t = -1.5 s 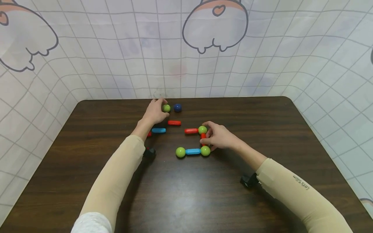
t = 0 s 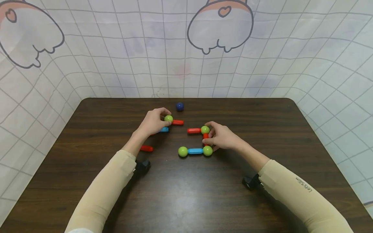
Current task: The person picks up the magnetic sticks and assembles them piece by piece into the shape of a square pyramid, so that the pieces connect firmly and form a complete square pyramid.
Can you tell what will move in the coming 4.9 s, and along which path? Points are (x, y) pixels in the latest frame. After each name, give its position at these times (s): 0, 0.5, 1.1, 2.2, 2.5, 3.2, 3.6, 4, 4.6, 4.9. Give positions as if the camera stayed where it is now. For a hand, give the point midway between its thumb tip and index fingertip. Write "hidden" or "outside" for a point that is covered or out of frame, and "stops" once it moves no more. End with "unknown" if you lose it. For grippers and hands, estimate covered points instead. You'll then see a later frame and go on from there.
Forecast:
green magnetic ball: (168, 120) (173, 126) (180, 130) (185, 130) (184, 130) (190, 129) (194, 127) (200, 129) (202, 132) (203, 132)
blue magnetic stick: (164, 129) hidden hidden hidden hidden (165, 130) (164, 130) (164, 129) (171, 127) (178, 125)
left hand: (171, 118) (176, 125) (183, 128) (184, 127) (178, 124) (168, 127) (166, 128) (165, 128) (173, 127) (180, 126)
right hand: (202, 133) (203, 133) (202, 133) (203, 131) (204, 128) (208, 132) (211, 136) (212, 144) (204, 132) (202, 134)

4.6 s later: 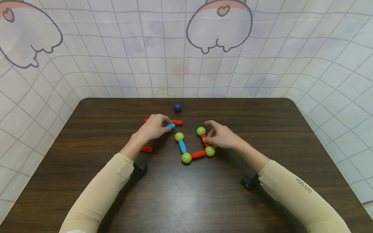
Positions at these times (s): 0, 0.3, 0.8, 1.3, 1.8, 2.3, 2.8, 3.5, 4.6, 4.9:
blue magnetic stick: (170, 126) (177, 125) (189, 124) (193, 127) stops
left hand: (172, 127) (179, 126) (190, 125) (194, 128) (194, 130) (194, 131) (194, 130) (178, 122) (180, 121) (179, 119)

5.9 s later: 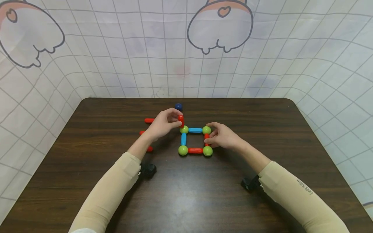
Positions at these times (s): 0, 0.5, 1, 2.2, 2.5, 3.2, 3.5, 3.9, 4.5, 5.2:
green magnetic ball: (206, 130) (207, 130) (207, 130) (210, 134) (210, 134) (211, 141) (210, 147) (210, 148) (209, 150) (209, 151)
blue magnetic stick: (195, 130) (195, 130) (196, 130) (200, 131) (200, 131) (204, 134) (207, 137) stops
red magnetic stick: (181, 120) (184, 122) (184, 121) (190, 120) (190, 120) (199, 118) (205, 120) (206, 121) (206, 123) (208, 124)
red magnetic stick: (150, 150) (150, 150) (150, 150) (150, 150) (150, 150) (150, 150) (145, 145) (144, 148) (148, 145) (155, 133)
left hand: (182, 120) (185, 120) (185, 121) (173, 125) (169, 129) (155, 141) (152, 145) (150, 147) (154, 144) (162, 131)
right hand: (204, 133) (204, 133) (204, 133) (209, 132) (208, 133) (210, 141) (210, 144) (207, 130) stops

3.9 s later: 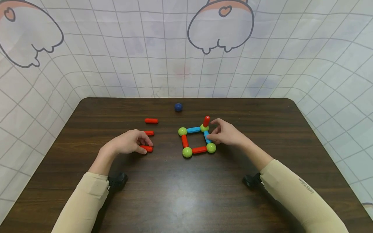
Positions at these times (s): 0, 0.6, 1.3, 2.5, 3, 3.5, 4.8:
red magnetic stick: (207, 121) (207, 123) (209, 124) (209, 124) (209, 124) (209, 124) (211, 128)
red magnetic stick: (147, 149) (151, 144) (160, 131) (177, 124) (181, 124) (184, 124) (188, 126)
left hand: (150, 148) (154, 144) (162, 132) (179, 125) (184, 124) (185, 123) (174, 125)

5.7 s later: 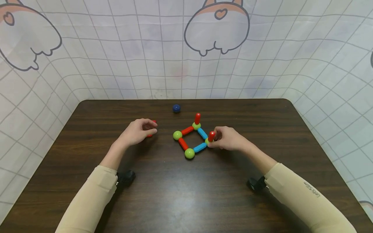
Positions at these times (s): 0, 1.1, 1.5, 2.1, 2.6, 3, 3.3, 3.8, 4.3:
green magnetic ball: (189, 153) (183, 153) (181, 153) stops
blue magnetic stick: (200, 148) (195, 151) stops
red magnetic stick: (212, 136) (208, 142) (207, 144) stops
red magnetic stick: (198, 118) (200, 122) (202, 123) stops
red magnetic stick: (150, 135) (148, 137) (148, 136) (158, 129) (165, 126) (171, 126) (175, 124) (178, 123) (179, 123)
left hand: (157, 128) (154, 135) (154, 134) (162, 128) (169, 124) (174, 123) (178, 121) (182, 121) (182, 119)
right hand: (209, 142) (200, 130) (201, 131) stops

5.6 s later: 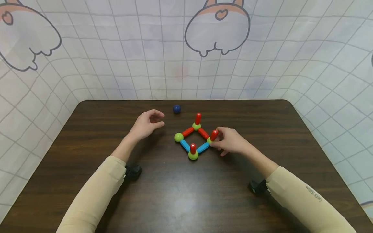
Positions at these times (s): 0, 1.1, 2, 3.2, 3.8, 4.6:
blue magnetic stick: (185, 146) (181, 139) stops
red magnetic stick: (193, 149) (181, 146) stops
red magnetic stick: (214, 135) (208, 144) stops
red magnetic stick: hidden (151, 123) (163, 121) (179, 123) stops
left hand: (165, 120) (154, 123) (165, 122) (180, 123) (182, 122) (175, 129)
right hand: (210, 142) (203, 130) (201, 131) (200, 133) (201, 129) (209, 134)

